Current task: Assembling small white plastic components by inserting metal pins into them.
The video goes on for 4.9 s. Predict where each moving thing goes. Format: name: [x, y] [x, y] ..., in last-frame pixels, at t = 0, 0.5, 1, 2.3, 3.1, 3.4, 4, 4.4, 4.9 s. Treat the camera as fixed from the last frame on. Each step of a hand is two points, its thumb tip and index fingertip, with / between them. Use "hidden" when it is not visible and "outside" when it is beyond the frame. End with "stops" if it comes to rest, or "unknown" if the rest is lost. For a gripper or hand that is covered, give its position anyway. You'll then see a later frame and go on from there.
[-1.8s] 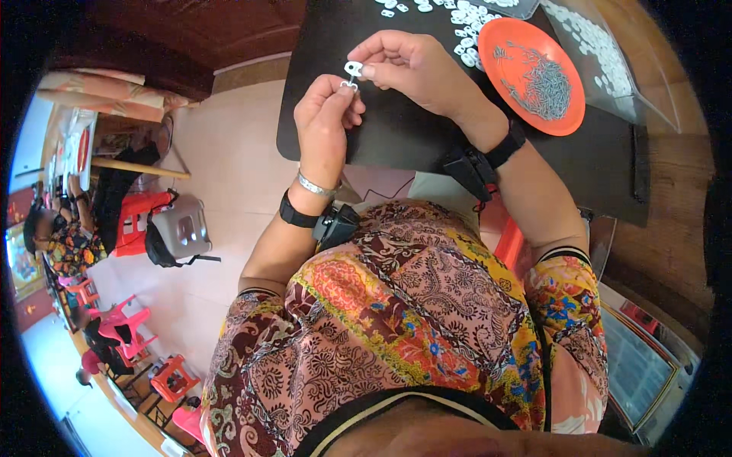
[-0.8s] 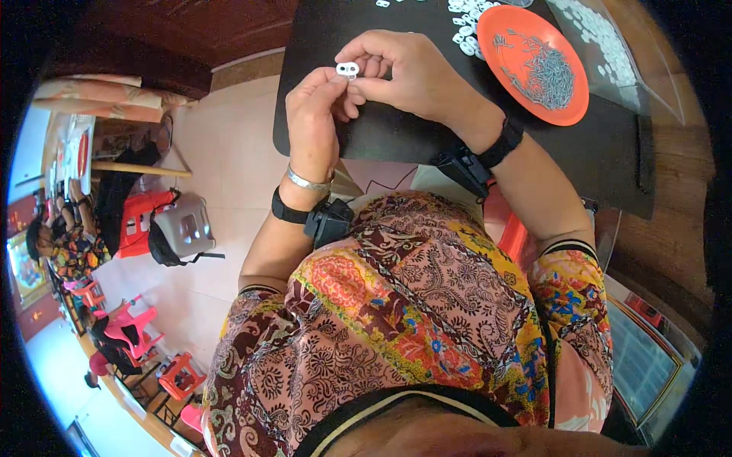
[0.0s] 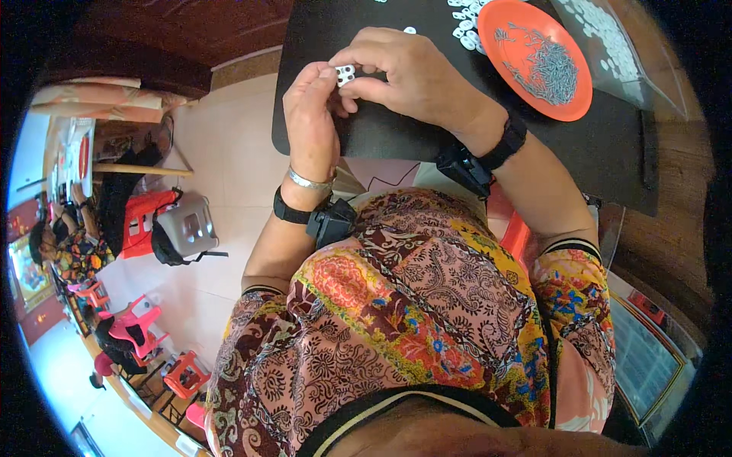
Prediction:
white oval plastic cover: [345, 71] [344, 74] [344, 78] [358, 68] [358, 66] [358, 60] [338, 63] [339, 80] [350, 72]
small white plastic insert with pin: [345, 79] [344, 79] [343, 82] [360, 70] [361, 68] [360, 62] [340, 64] [342, 81] [342, 74]
left hand: [327, 69]/[346, 75] [326, 71]/[345, 78] [326, 76]/[344, 83] [299, 163]/[296, 160] [281, 163]/[286, 158] [255, 143]/[268, 141] [281, 89]/[299, 90] [329, 89]/[341, 97] [344, 74]/[363, 81]
right hand: [352, 85]/[341, 64] [346, 88]/[338, 71] [349, 86]/[335, 76] [364, 73]/[356, 58] [365, 73]/[354, 57] [361, 66]/[352, 51] [345, 68]/[332, 53] [345, 85]/[331, 74] [356, 75]/[340, 63]

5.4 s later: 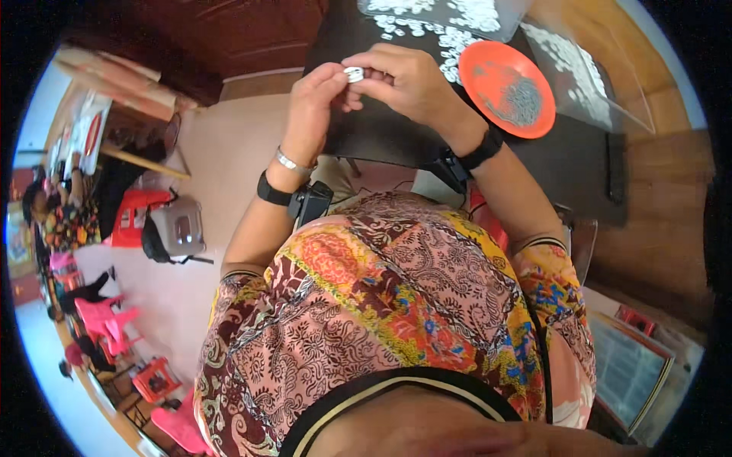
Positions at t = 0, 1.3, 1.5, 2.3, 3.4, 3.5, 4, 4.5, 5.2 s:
white oval plastic cover: [355, 73] [361, 71] [374, 78] hidden hidden hidden hidden hidden hidden
small white plastic insert with pin: [355, 78] [360, 73] [373, 80] hidden hidden hidden hidden hidden hidden
left hand: [343, 74]/[357, 81] [351, 75]/[357, 86] [354, 84]/[358, 98] [342, 92]/[347, 104] [336, 97]/[339, 112] [345, 94]/[349, 109] [344, 99]/[347, 114] [346, 91]/[352, 103] [343, 88]/[360, 100]
right hand: [360, 84]/[349, 63] [366, 81]/[364, 74] [381, 84]/[385, 78] [556, 25]/outside unknown

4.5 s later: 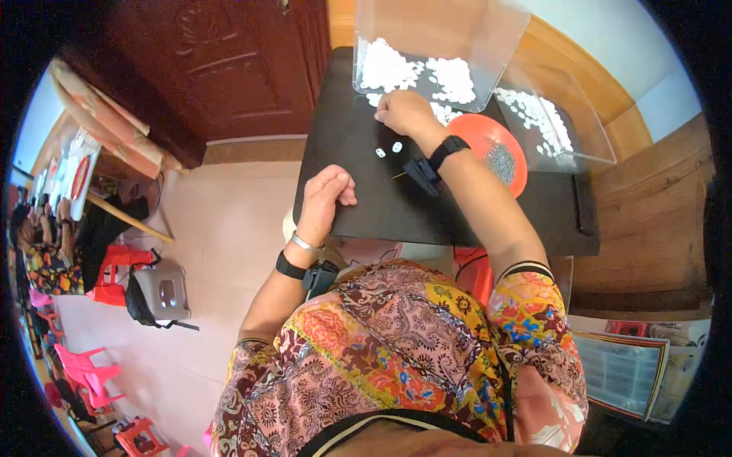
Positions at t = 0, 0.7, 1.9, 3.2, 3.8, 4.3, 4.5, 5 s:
small white two-hole plastic insert: hidden [363, 168] [369, 192] [361, 195] [367, 194] [365, 103] [379, 108] [401, 117]
left hand: [344, 174]/[350, 186] [344, 175]/[358, 185] [365, 189]/[369, 197] [357, 191]/[362, 198] [362, 192]/[367, 198] [352, 99]/[366, 111] [376, 75]/[387, 88] [397, 117]/[402, 126]
right hand: [379, 117]/[382, 113] [370, 163]/[371, 163] [467, 149]/[472, 152] [466, 156]/[468, 155] [484, 139]/[489, 142] [393, 108]/[409, 119] [433, 96]/[439, 105] [434, 114]/[433, 112]

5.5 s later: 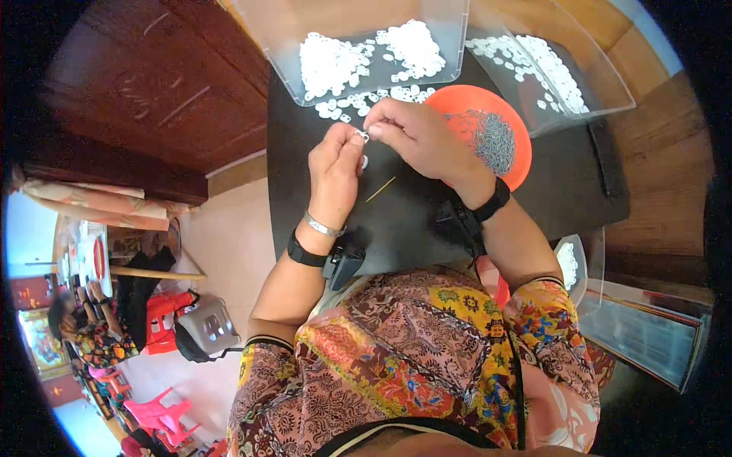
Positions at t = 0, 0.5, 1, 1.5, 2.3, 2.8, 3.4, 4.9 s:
small white two-hole plastic insert: [363, 136] [367, 138] [371, 139] [371, 137] [273, 119] [267, 211] [311, 215] [342, 205]
white oval plastic cover: [364, 162] [364, 162] [364, 162] [364, 162] [364, 162] [364, 162] [367, 154] [347, 181]
small metal pin: [367, 133] [371, 134] [373, 137] [373, 136] hidden hidden [307, 208] [340, 197]
left hand: [359, 137]/[362, 148] [363, 137]/[365, 149] [366, 139]/[365, 151] [367, 139]/[368, 149] [264, 123]/[277, 123] [257, 214]/[271, 215] [304, 215]/[313, 219] [333, 204]/[344, 210]
right hand: [378, 127]/[378, 124] [378, 130]/[381, 128] [379, 132]/[381, 130] [381, 136]/[383, 136] [371, 136]/[369, 128] [340, 230]/[328, 225] [377, 154]/[364, 150] [355, 179]/[338, 171]

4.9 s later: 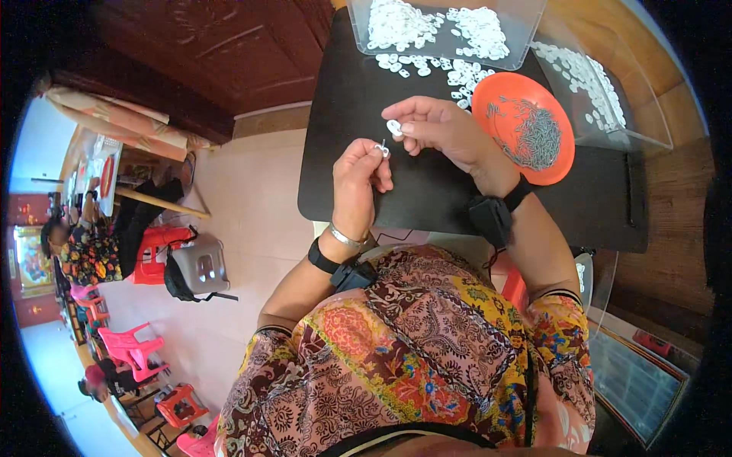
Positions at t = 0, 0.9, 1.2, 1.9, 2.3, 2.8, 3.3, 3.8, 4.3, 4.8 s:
small white two-hole plastic insert: [383, 151] [385, 152] [386, 151] [380, 155] [381, 156] [378, 161] [382, 158] [372, 156] [367, 160] hidden
white oval plastic cover: [395, 128] [387, 138] [384, 141] [379, 146] [380, 148] [377, 157] [383, 156] [371, 152] [368, 158] hidden
left hand: [374, 148]/[383, 157] [380, 151]/[385, 160] [379, 151]/[385, 162] [362, 147]/[378, 156] [366, 149]/[380, 158] [363, 155]/[381, 161] [368, 154]/[384, 160] [359, 154]/[371, 161] [355, 153]/[370, 160] [365, 157]/[376, 167]
right hand: [404, 127]/[388, 117] [395, 135]/[384, 130] [395, 140]/[384, 134] [388, 163]/[376, 141] [386, 165]/[374, 142] [381, 167]/[372, 152] [380, 167]/[372, 154] [373, 163]/[366, 147] [369, 169]/[373, 162] [483, 83]/[478, 64]

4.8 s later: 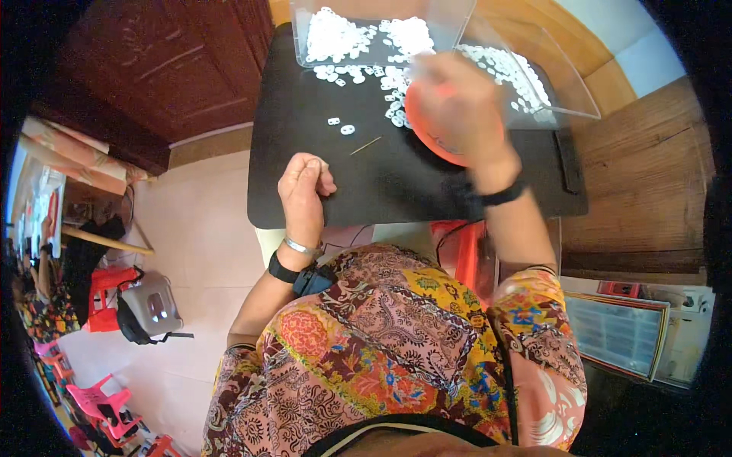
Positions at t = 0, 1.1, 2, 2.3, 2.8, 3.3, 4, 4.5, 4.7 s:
small white two-hole plastic insert: [334, 120] hidden [324, 154] [325, 156] stops
left hand: [313, 160]/[323, 169] [320, 156]/[329, 166] [324, 156]/[329, 164] [320, 157]/[330, 164] [326, 161]/[333, 168] stops
right hand: [421, 81]/[417, 65] [341, 113]/[347, 108] [335, 163]/[333, 154] [332, 163]/[331, 152] [336, 159]/[338, 160] [456, 92]/[457, 91] [447, 97]/[447, 96] [378, 117]/[370, 117] [341, 134]/[339, 138]

